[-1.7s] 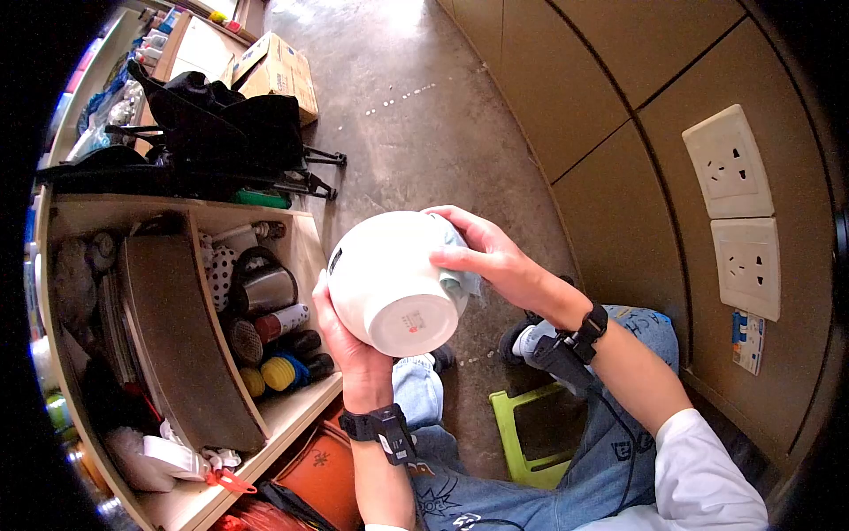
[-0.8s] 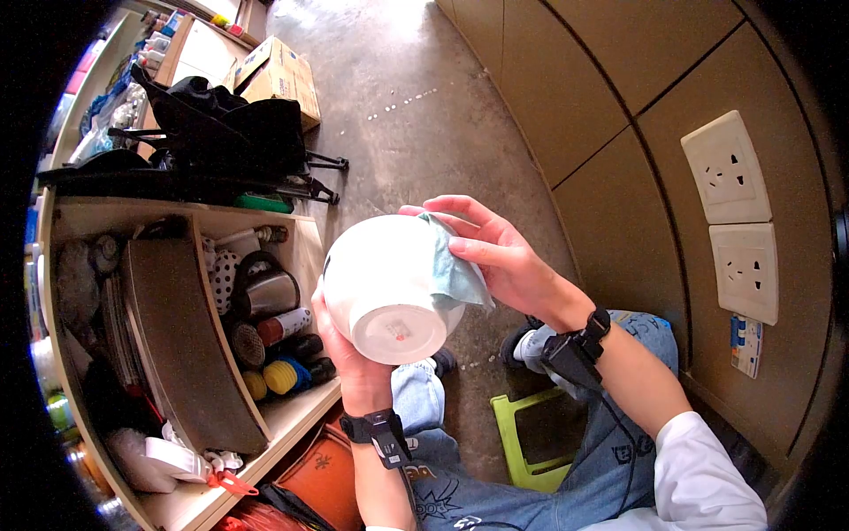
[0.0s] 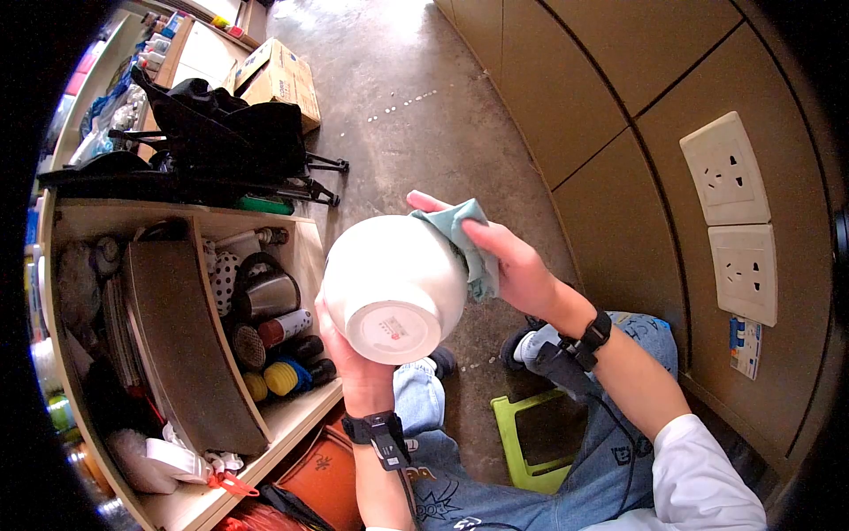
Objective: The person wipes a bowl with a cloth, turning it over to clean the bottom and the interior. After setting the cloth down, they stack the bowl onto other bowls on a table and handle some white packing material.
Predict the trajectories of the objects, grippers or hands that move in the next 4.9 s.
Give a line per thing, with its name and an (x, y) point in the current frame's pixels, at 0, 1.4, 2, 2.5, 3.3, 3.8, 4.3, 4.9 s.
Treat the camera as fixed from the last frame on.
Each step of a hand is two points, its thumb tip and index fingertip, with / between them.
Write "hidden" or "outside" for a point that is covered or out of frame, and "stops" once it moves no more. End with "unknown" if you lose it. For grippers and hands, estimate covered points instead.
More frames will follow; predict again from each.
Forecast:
white ceramic bowl: (394, 288) (413, 274) (413, 279) (418, 285) (433, 299) (433, 299) (427, 279) (428, 268)
left hand: (321, 288)/(349, 261) (327, 276)/(369, 250) (333, 274)/(367, 254) (349, 276)/(379, 263) (391, 295)/(405, 289) (389, 294)/(402, 299) (353, 277)/(388, 255) (354, 276)/(389, 248)
right hand: (464, 218)/(412, 203) (453, 210)/(431, 217) (460, 208)/(451, 232) (461, 215)/(449, 231) (452, 250)/(442, 233) (446, 274)/(438, 236) (456, 215)/(437, 210) (471, 206)/(455, 214)

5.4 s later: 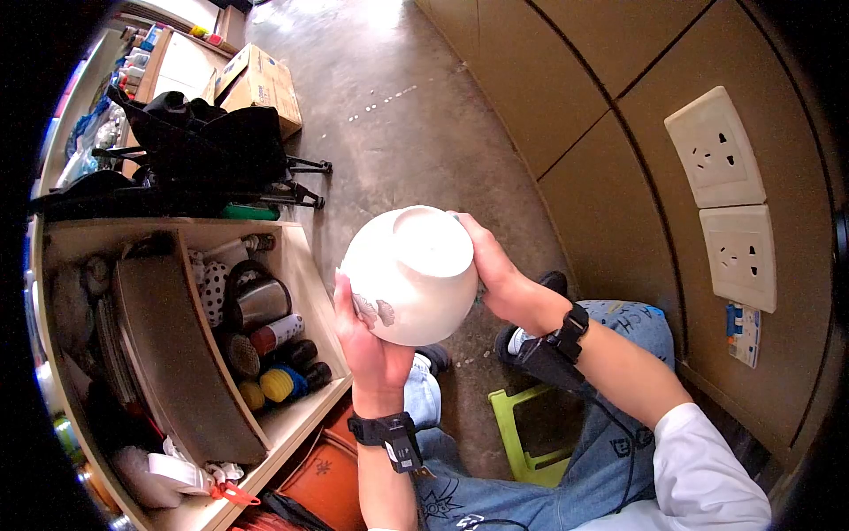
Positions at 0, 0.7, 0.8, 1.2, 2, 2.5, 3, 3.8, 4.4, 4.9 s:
white ceramic bowl: (409, 275) (387, 273) (380, 272) (374, 269) (378, 258) (393, 260) (427, 270) (404, 304) (391, 288) (395, 279)
light blue cloth: (446, 244) (440, 258) (433, 259) (419, 291) (438, 270) (446, 250) (439, 224) (454, 236) stops
left hand: (335, 271)/(372, 240) (316, 288)/(343, 247) (316, 287)/(343, 247) (319, 287)/(346, 248) (374, 279)/(398, 255) (410, 287)/(422, 268) (443, 296)/(448, 293) (327, 320)/(358, 281) (309, 295)/(343, 256) (320, 291)/(348, 255)
right hand: (456, 207)/(425, 226) (443, 237)/(429, 209) (433, 258)/(431, 214) (401, 318)/(437, 229) (409, 338)/(393, 264) (419, 299)/(409, 232) (444, 227)/(410, 200) (433, 200)/(391, 219) (438, 207)/(397, 207) (441, 215)/(411, 204)

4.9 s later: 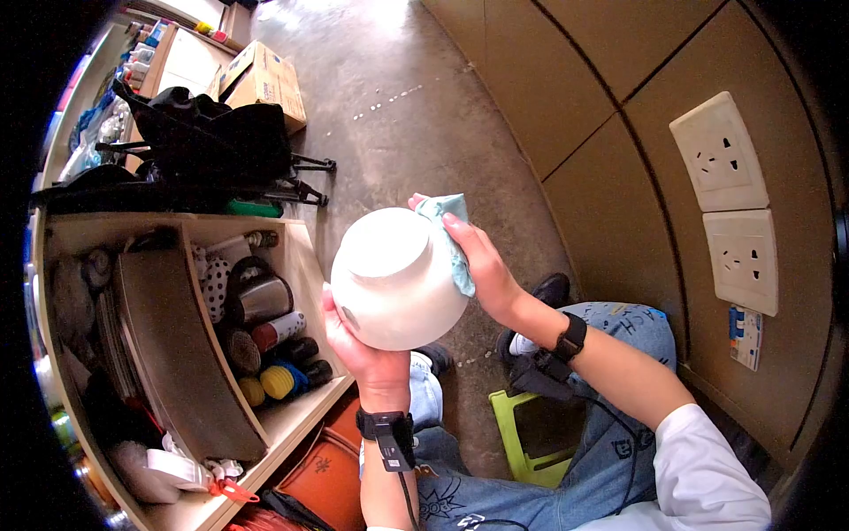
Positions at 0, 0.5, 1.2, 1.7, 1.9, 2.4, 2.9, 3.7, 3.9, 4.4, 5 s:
white ceramic bowl: (399, 279) (394, 268) (365, 261) (356, 258) (346, 261) (349, 265) (348, 266) (350, 271) (372, 273) (370, 274) (386, 275)
light blue cloth: (454, 236) (456, 246) (435, 273) (426, 280) (431, 279) (420, 290) (413, 309) (452, 213) (439, 226) (438, 240) (451, 221)
left hand: (324, 290)/(352, 254) (322, 284)/(354, 242) (365, 281)/(375, 249) (376, 275)/(392, 258) (329, 273)/(343, 247) (309, 278)/(328, 245) (309, 281)/(329, 247) (303, 295)/(326, 257) (325, 294)/(352, 258) (319, 294)/(345, 257) (333, 292)/(359, 258)
right hand: (447, 216)/(416, 204) (458, 218)/(432, 205) (432, 245)/(401, 284) (419, 274)/(412, 297) (444, 277)/(429, 272) (438, 281)/(378, 248) (434, 300)/(366, 267) (442, 207)/(442, 185) (422, 234)/(424, 208) (416, 271)/(415, 236) (432, 234)/(434, 214)

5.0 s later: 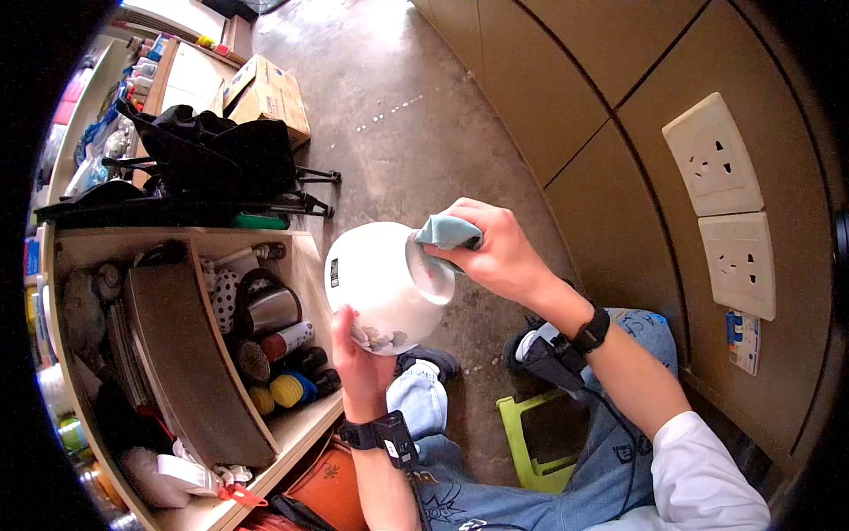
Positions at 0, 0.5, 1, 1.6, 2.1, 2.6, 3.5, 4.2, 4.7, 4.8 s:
white ceramic bowl: (387, 287) (373, 290) (391, 290) (394, 306) (424, 316) (416, 295) (410, 275) (380, 272) (382, 274) (396, 275)
light blue cloth: (448, 234) (443, 278) (447, 245) (480, 178) (449, 220) (466, 229) (495, 187) (440, 236) (425, 251) (435, 255)
left hand: (336, 304)/(362, 271) (325, 305)/(351, 276) (340, 303)/(365, 272) (311, 324)/(347, 283) (359, 335)/(382, 300) (340, 280)/(373, 259) (378, 306)/(357, 252) (365, 315)/(314, 260) (367, 320)/(314, 260) (380, 323)/(322, 258)
right hand: (430, 247)/(432, 227) (428, 297)/(422, 279) (427, 257)/(429, 237) (478, 164)/(470, 144) (433, 226)/(424, 250) (432, 242)/(447, 252) (518, 156)/(486, 174) (429, 239)/(431, 208) (422, 255)/(422, 197) (424, 258)/(423, 208)

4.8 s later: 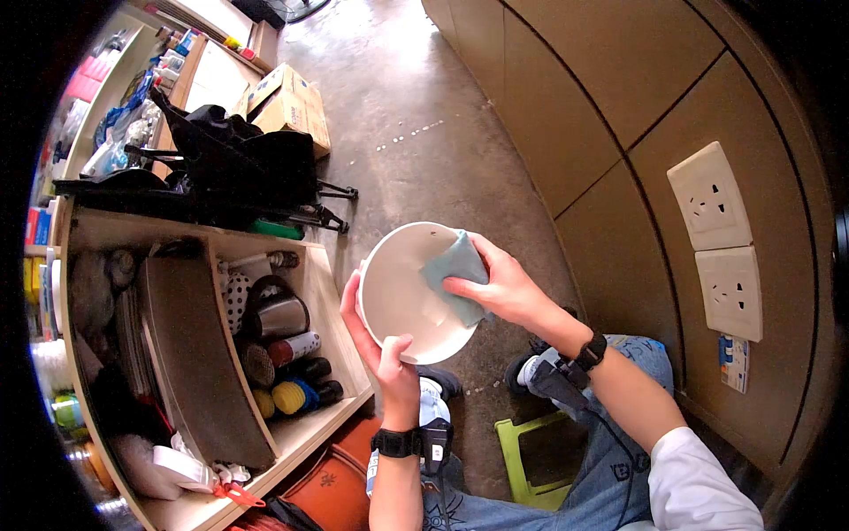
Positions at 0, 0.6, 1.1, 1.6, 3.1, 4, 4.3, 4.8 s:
white ceramic bowl: (421, 292) (433, 303) (434, 305) (436, 302) (425, 301) (423, 305) (424, 309) (432, 313)
light blue cloth: (456, 276) (469, 285) (466, 287) (468, 288) (464, 293) (463, 292) (463, 294) (467, 298)
left hand: (405, 335)/(353, 271) (422, 343)/(377, 282) (420, 334)/(380, 279) (421, 330)/(376, 271) (402, 317)/(371, 265) (394, 321)/(371, 267) (397, 330)/(374, 270) (411, 330)/(386, 270)
right hand: (447, 279)/(448, 232) (449, 273)/(438, 266) (447, 284)/(442, 273) (449, 284)/(443, 273) (451, 291)/(446, 285) (451, 289)/(445, 277) (450, 291)/(444, 277) (450, 276)/(448, 252)

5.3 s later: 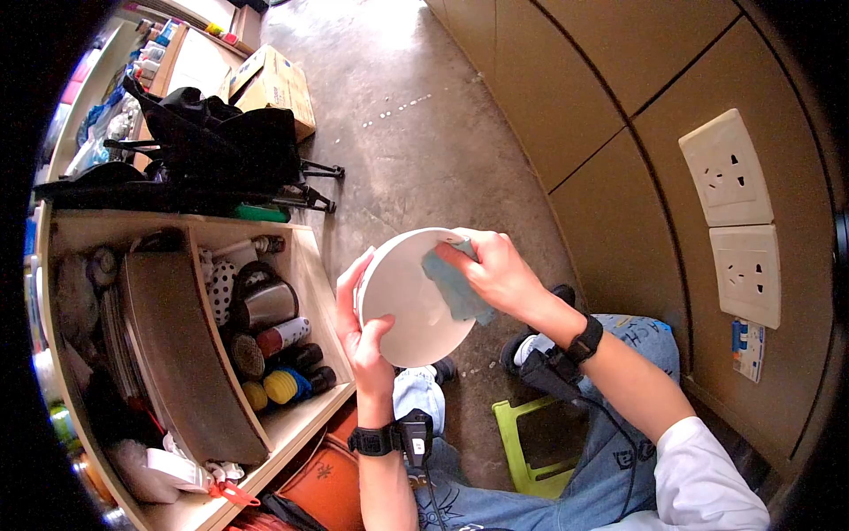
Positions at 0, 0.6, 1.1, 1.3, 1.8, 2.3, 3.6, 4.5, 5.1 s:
white ceramic bowl: (419, 296) (403, 289) (372, 275) (352, 275) (380, 273) (402, 278) (462, 308) (432, 269) (435, 278)
light blue cloth: (459, 280) (453, 287) (445, 267) (465, 235) (469, 206) (436, 232) (485, 231) (500, 257) (506, 268)
left hand: (390, 318)/(365, 251) (361, 298)/(342, 252) (320, 291)/(324, 262) (307, 295)/(326, 264) (332, 292)/(365, 265) (343, 282)/(384, 259) (407, 283)/(460, 271) (352, 301)/(386, 281) (345, 294)/(384, 272)
right hand: (441, 245)/(438, 240) (434, 253)/(429, 261) (449, 225)/(444, 218) (487, 181)/(454, 189) (482, 185)/(464, 172) (445, 234)/(421, 191) (494, 214)/(450, 189) (483, 232)/(447, 230) (495, 218)/(466, 218)

